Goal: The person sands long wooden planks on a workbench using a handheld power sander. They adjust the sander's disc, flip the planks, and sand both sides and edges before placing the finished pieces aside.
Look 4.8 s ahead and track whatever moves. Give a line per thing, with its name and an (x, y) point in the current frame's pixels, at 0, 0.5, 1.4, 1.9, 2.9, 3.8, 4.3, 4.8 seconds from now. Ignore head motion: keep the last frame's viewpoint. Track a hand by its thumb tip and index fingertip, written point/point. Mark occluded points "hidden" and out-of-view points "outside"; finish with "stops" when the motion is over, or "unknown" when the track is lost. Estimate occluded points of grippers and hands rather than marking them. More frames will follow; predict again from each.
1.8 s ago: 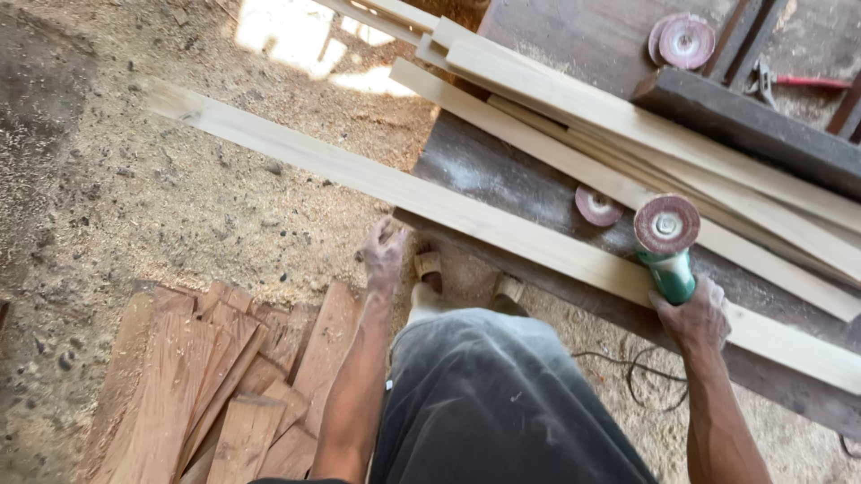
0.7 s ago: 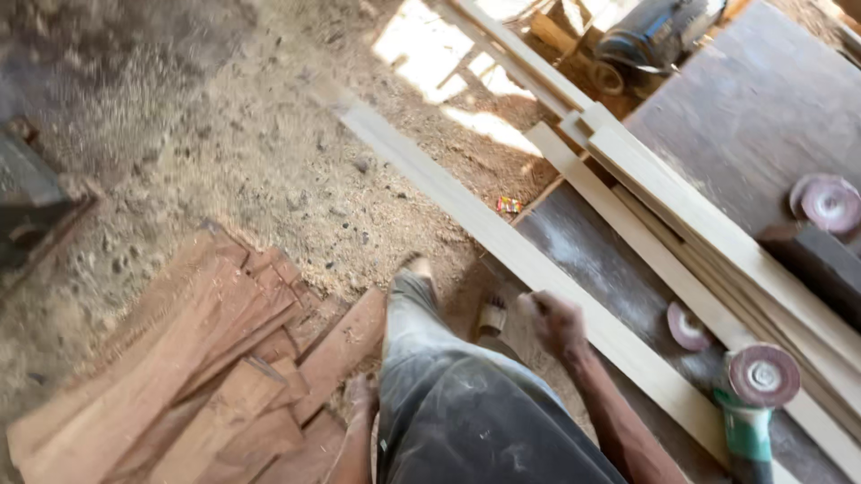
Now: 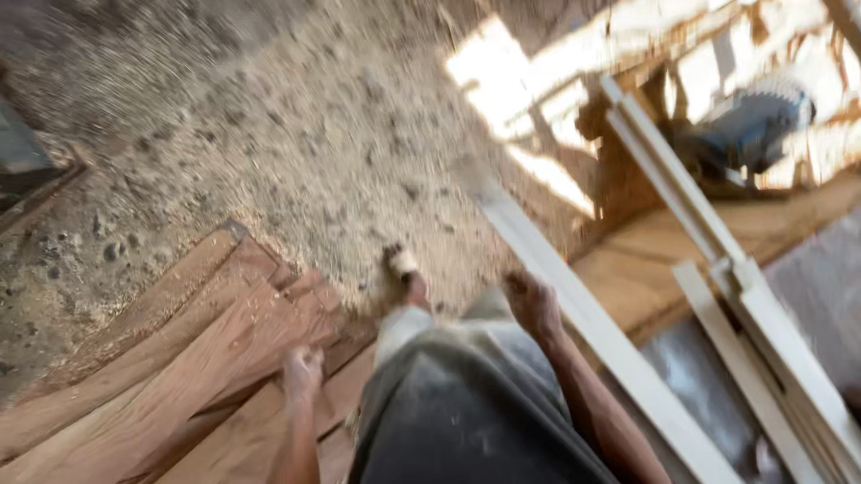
left hand: (322, 351)/(313, 358) (437, 168)/(437, 145) (479, 164)/(494, 142) (485, 174)/(495, 143) (464, 121)/(455, 125) (457, 135)/(463, 131) (458, 141)/(461, 132) (455, 143)/(456, 130)
right hand: (506, 291)/(510, 286) (520, 276)/(523, 281) (430, 291)/(420, 295) (458, 286)/(452, 288) (449, 296)/(452, 294) (463, 297)/(463, 293) stops

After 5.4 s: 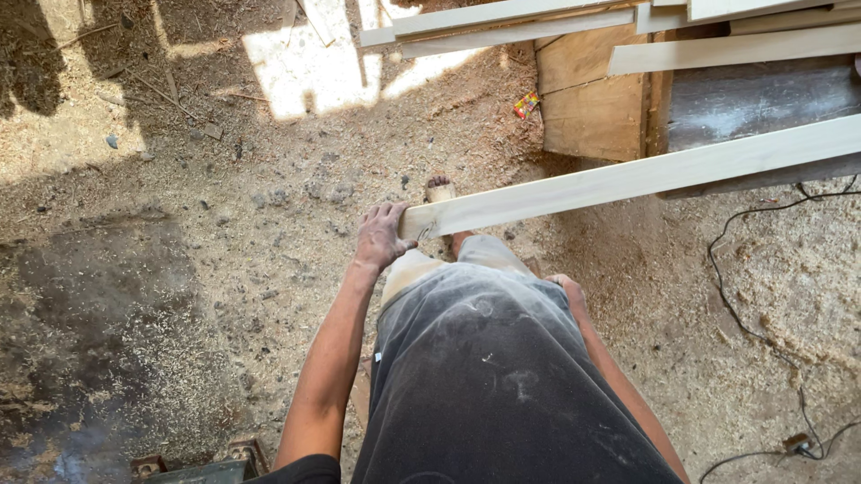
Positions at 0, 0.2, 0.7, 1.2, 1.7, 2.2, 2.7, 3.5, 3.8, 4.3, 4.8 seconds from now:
left hand: (415, 250)/(406, 205) (418, 249)/(409, 207) (389, 219)/(387, 211) (394, 237)/(389, 225) (394, 225)/(392, 219) (395, 208)/(401, 207) (389, 211)/(385, 208) (449, 235)/(440, 207) (443, 238)/(429, 217) (342, 233)/(327, 233) (185, 243)/(176, 252)
right hand: (548, 284)/(542, 280) (549, 283)/(541, 280) (545, 284)/(541, 279) (549, 280)/(543, 278) (550, 279)/(543, 278) (554, 255)/(556, 255) (539, 271)/(543, 269) (545, 257)/(545, 257) (556, 255)/(553, 255) (547, 223)/(536, 221) (523, 232)/(518, 239)

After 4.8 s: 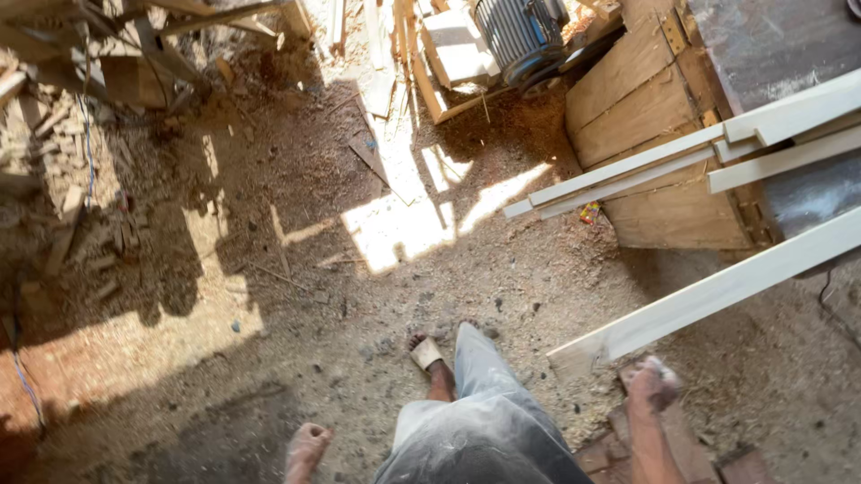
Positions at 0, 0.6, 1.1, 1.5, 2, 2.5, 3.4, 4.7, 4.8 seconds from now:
reddish sanding disc: hidden outside outside outside outside outside outside (476, 211) (469, 233)
left hand: (334, 423)/(327, 433) (375, 317)/(365, 323) (307, 226)/(303, 235) (291, 122)/(286, 130) (316, 113)/(308, 128) (351, 137)/(350, 147) (385, 37)/(386, 40) (466, 207)/(476, 221) (465, 221)/(473, 234)
right hand: (651, 350)/(647, 355) (469, 272)/(470, 267) (423, 190)/(426, 192) (450, 152)/(455, 160) outside/(505, 3) outside (426, 24)/(423, 27) (469, 250)/(471, 250) (464, 266)/(465, 266)

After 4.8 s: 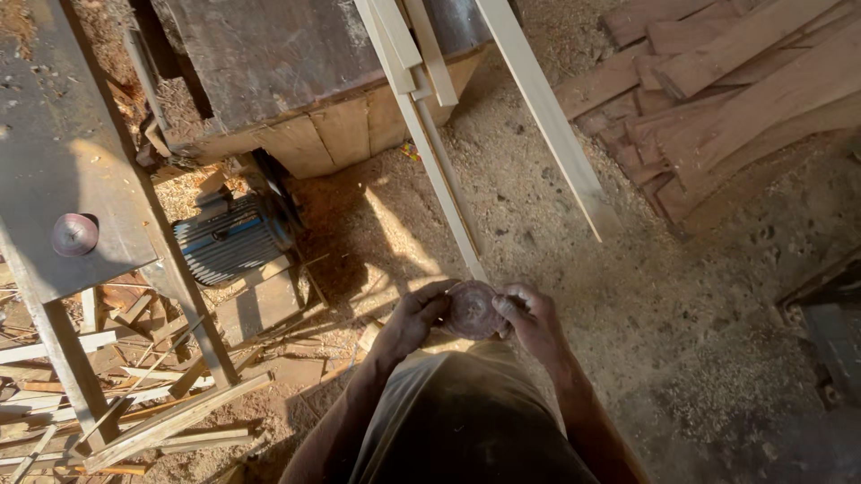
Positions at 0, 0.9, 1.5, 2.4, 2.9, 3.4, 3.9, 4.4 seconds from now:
reddish sanding disc: (472, 309) (631, 177) (689, 57) outside outside outside outside outside
left hand: (441, 296)/(453, 283) (555, 189)/(559, 176) (620, 119)/(626, 113) outside outside outside outside outside
right hand: (495, 297)/(492, 293) (599, 201)/(591, 201) (663, 125)/(655, 115) outside outside outside outside outside

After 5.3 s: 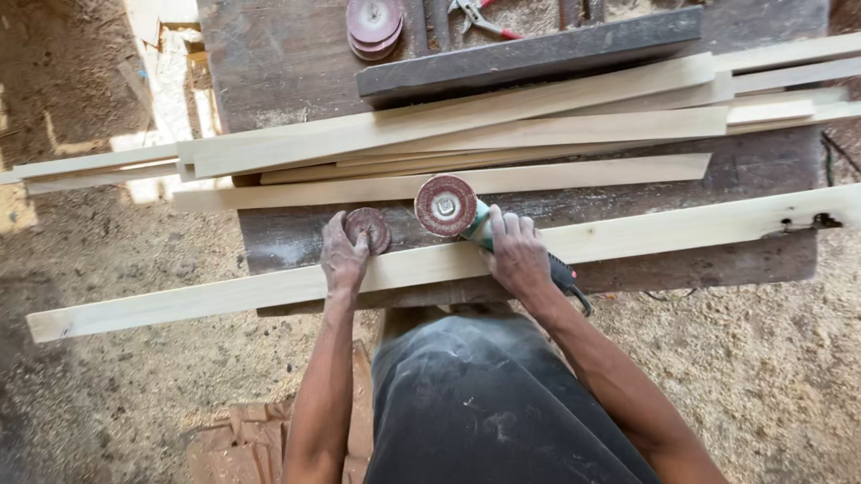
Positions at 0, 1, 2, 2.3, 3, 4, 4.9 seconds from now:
green angle grinder sander: (491, 233) (503, 234) (505, 238) (500, 238) hidden (505, 242) (503, 247)
left hand: (361, 235)/(338, 212) (513, 197)/(476, 181) (510, 196)/(479, 179) (507, 198)/(478, 186) (504, 189)/(478, 176) (509, 205)/(482, 181) (511, 206)/(485, 186)
right hand: (483, 252)/(496, 205) (521, 157)/(525, 161) (458, 200)/(448, 193) (444, 149)/(461, 166) (443, 192)/(459, 172) (452, 195)/(476, 155) (458, 194)/(459, 185)

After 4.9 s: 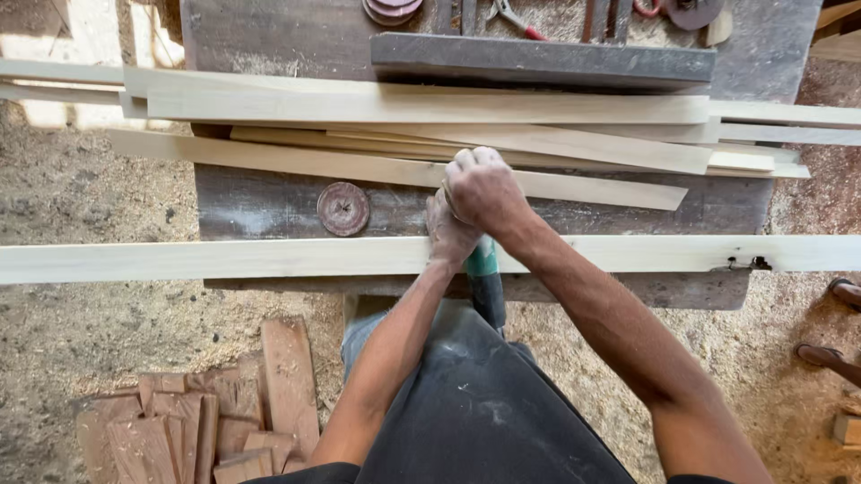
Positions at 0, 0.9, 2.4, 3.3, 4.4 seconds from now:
left hand: (493, 208)/(471, 183) (496, 204)/(470, 177) (487, 225)/(440, 167) (488, 221)/(451, 164) (490, 223)/(452, 163)
right hand: (447, 188)/(450, 179) (484, 195)/(498, 174) (480, 188)/(493, 162) (483, 185)/(494, 179) (485, 183)/(494, 167)

